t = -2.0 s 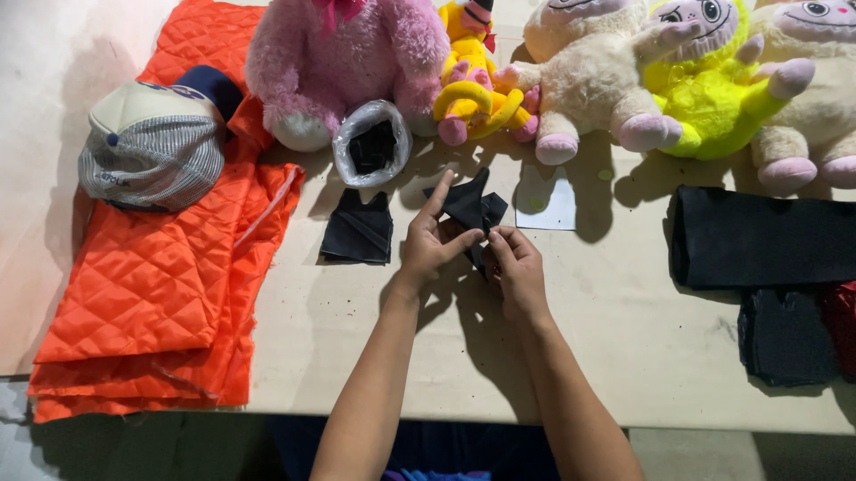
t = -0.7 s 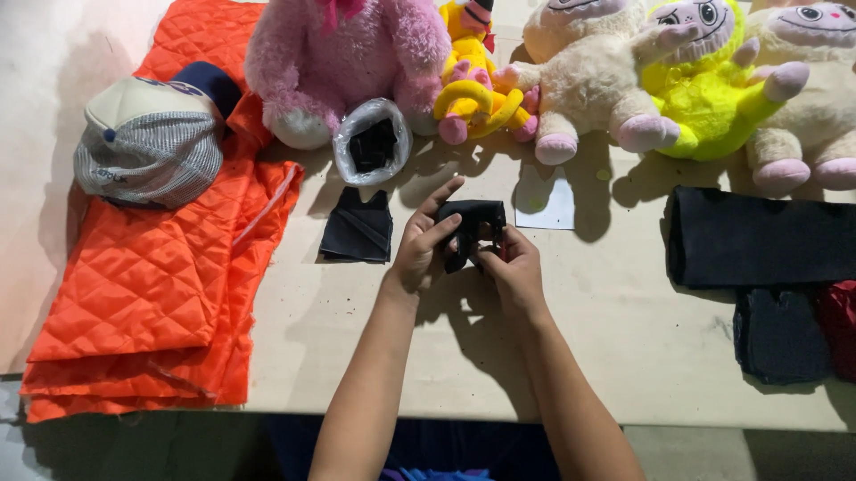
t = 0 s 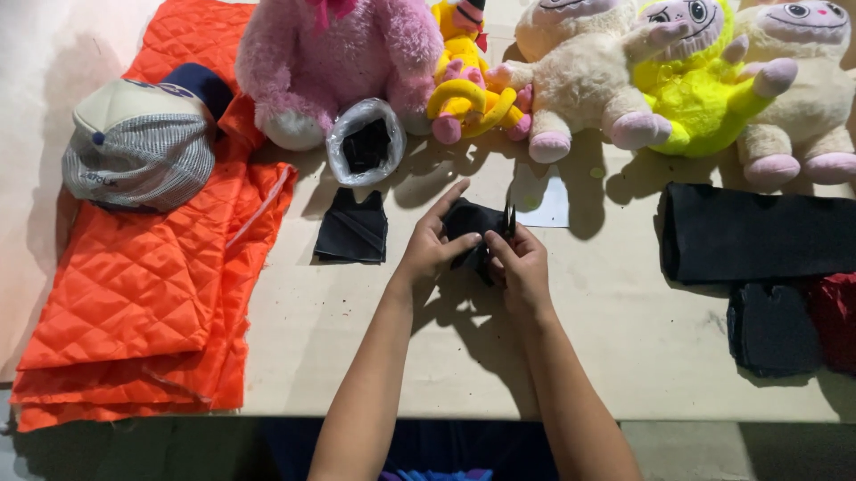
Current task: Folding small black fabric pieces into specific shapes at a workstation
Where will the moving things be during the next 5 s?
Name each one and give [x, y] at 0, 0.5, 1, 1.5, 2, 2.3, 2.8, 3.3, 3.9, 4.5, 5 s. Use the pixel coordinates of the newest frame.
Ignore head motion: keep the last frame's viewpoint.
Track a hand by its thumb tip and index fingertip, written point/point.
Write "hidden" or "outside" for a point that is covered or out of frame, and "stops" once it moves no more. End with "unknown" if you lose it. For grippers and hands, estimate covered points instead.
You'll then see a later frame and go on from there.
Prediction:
black thread snips: [510, 224] [540, 228] [535, 228] [517, 226] [490, 241] [483, 239] [485, 242] hidden hidden hidden hidden
left hand: [480, 240]/[463, 179] [496, 247]/[473, 182] [480, 228]/[470, 184] [474, 215]/[466, 187] [469, 227]/[446, 176] [466, 226]/[443, 172] [476, 237]/[456, 176] [477, 240]/[457, 178] [482, 244]/[460, 178] [485, 249]/[467, 181] [486, 253]/[472, 183]
right hand: [488, 234]/[490, 231] [510, 223]/[517, 234] [506, 225]/[511, 234] [494, 233]/[497, 229] [483, 242]/[472, 237] [484, 240]/[476, 239] [493, 238]/[480, 249] [494, 235]/[481, 245] [495, 231]/[481, 245] [497, 231]/[483, 245] [497, 234]/[487, 250]

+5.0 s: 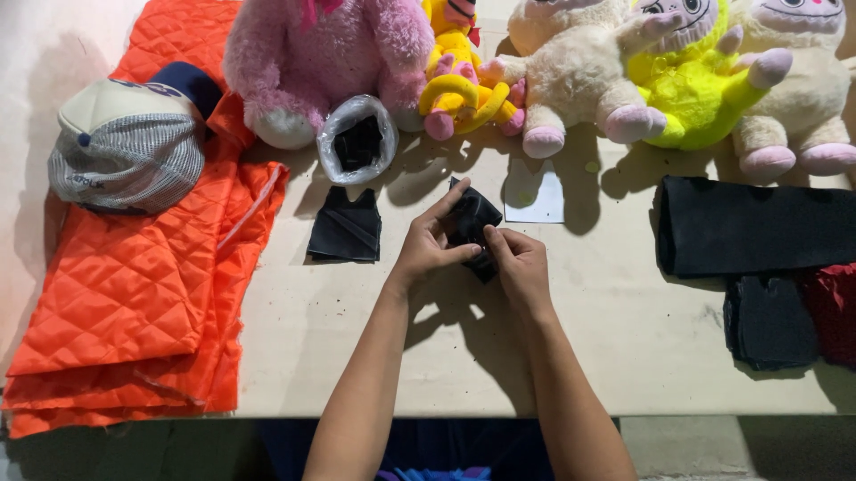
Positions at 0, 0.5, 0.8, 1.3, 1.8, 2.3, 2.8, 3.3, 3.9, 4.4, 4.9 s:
small black fabric piece: [472, 222] [468, 220] [472, 238] [466, 231] [466, 228] [465, 227] [468, 229] [469, 231] [469, 241] [478, 249] [483, 258]
black thread snips: hidden [503, 223] [527, 220] [495, 225] [479, 236] [481, 237] hidden hidden hidden hidden hidden
left hand: [480, 250]/[465, 179] [455, 218]/[451, 180] [486, 235]/[487, 210] [468, 227]/[457, 190] [473, 234]/[462, 186] [476, 236]/[463, 187] [480, 244]/[471, 192] [481, 253]/[477, 198] [473, 272]/[479, 218] [466, 286]/[484, 232] [463, 298]/[492, 241]
right hand: [491, 231]/[482, 247] [503, 220]/[490, 228] [501, 223]/[503, 218] [509, 223]/[485, 232] [487, 227]/[474, 232] [486, 228]/[474, 235] [489, 229]/[477, 235] [489, 231]/[478, 240] [480, 240]/[478, 266] [463, 246]/[457, 247] [458, 260]/[464, 248]

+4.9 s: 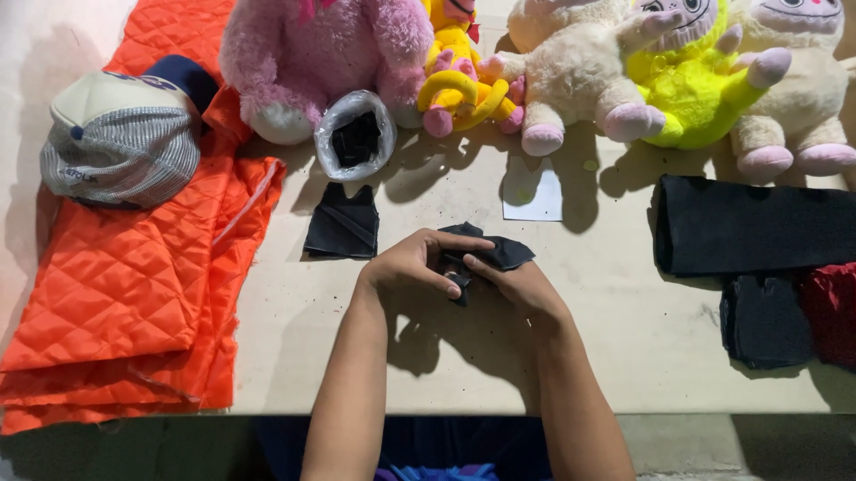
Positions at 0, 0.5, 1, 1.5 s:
small black fabric piece: [481, 254] [460, 217] [441, 201] [433, 216]
black thread snips: hidden [483, 229] [492, 228] [502, 230]
black fabric offcut: hidden [471, 257] [468, 248] [483, 224]
left hand: [462, 295]/[491, 238] [463, 241]/[465, 196] [439, 194]/[440, 183] [418, 190]/[419, 172]
right hand: [457, 256]/[462, 244] [490, 234]/[480, 226] [491, 237]/[489, 226] [500, 236]/[494, 219]

